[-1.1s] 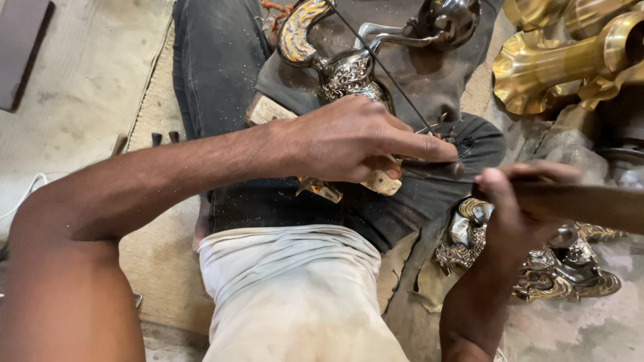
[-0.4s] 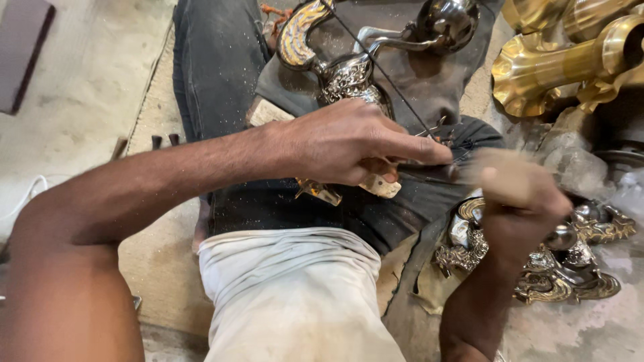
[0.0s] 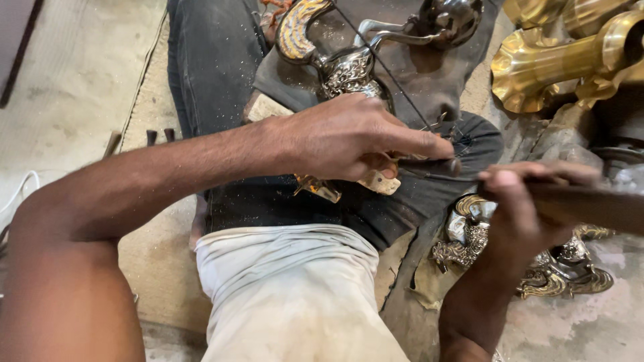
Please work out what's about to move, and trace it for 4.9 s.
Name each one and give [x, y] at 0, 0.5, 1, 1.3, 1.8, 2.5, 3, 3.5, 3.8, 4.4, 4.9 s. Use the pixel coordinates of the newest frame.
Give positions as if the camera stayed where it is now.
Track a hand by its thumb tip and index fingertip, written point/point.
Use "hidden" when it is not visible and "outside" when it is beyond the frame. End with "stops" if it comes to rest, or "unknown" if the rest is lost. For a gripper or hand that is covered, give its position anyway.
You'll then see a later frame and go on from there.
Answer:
wooden mallet stick: [582, 206] [601, 209] [557, 188] [484, 173] [578, 134] [595, 207] [593, 210] [547, 174] [514, 159] [582, 147] [571, 148]
dark-handled engraving chisel: [423, 166] [425, 166] [423, 168] [416, 164] [423, 163] [427, 160] [428, 161] [427, 163] [427, 162] [425, 133] [429, 173]
left hand: [392, 171]/[451, 147] [395, 174]/[457, 147] [398, 179]/[457, 150] [400, 178]/[453, 149] [396, 167]/[445, 148] [403, 172]/[453, 144] [402, 173]/[453, 146] [402, 173]/[452, 146] [400, 174]/[450, 147] [414, 157]/[460, 122] [396, 175]/[453, 160]
right hand: [502, 173]/[524, 179] [504, 171]/[533, 171] [487, 179]/[506, 178] [481, 185]/[503, 179] [503, 220]/[549, 203] [508, 238]/[568, 204] [509, 238]/[562, 204] [497, 239]/[550, 206] [495, 239]/[554, 206] [507, 233]/[556, 215] [496, 240]/[558, 221]

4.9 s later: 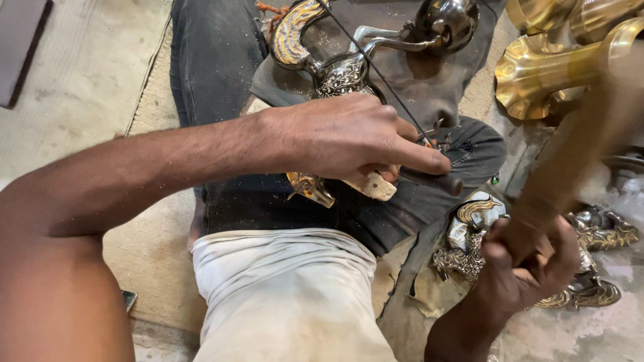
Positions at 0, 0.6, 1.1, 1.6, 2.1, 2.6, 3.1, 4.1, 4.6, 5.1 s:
wooden mallet stick: [572, 156] [576, 242] [573, 256] [577, 258] [578, 252] [582, 235] [500, 183] [525, 177] [571, 119] [591, 176]
dark-handled engraving chisel: [425, 179] [429, 178] [428, 178] [429, 178] [428, 178] [429, 179] [426, 178] [415, 151] [424, 120] [433, 159]
left hand: [392, 180]/[449, 166] [390, 179]/[449, 165] [389, 181]/[452, 165] [389, 180]/[450, 166] [388, 179]/[452, 166] [391, 178]/[452, 167] [393, 181]/[449, 162] [391, 157]/[440, 134] [403, 142]/[446, 101] [390, 165]/[448, 145]
right hand: [494, 248]/[559, 231] [481, 260]/[551, 239] [533, 275]/[526, 230] [496, 266]/[532, 233] [500, 266]/[507, 232] [485, 271]/[525, 250] [469, 256]/[524, 232] [478, 254]/[531, 232] [506, 226]/[564, 198] [515, 242]/[577, 209]

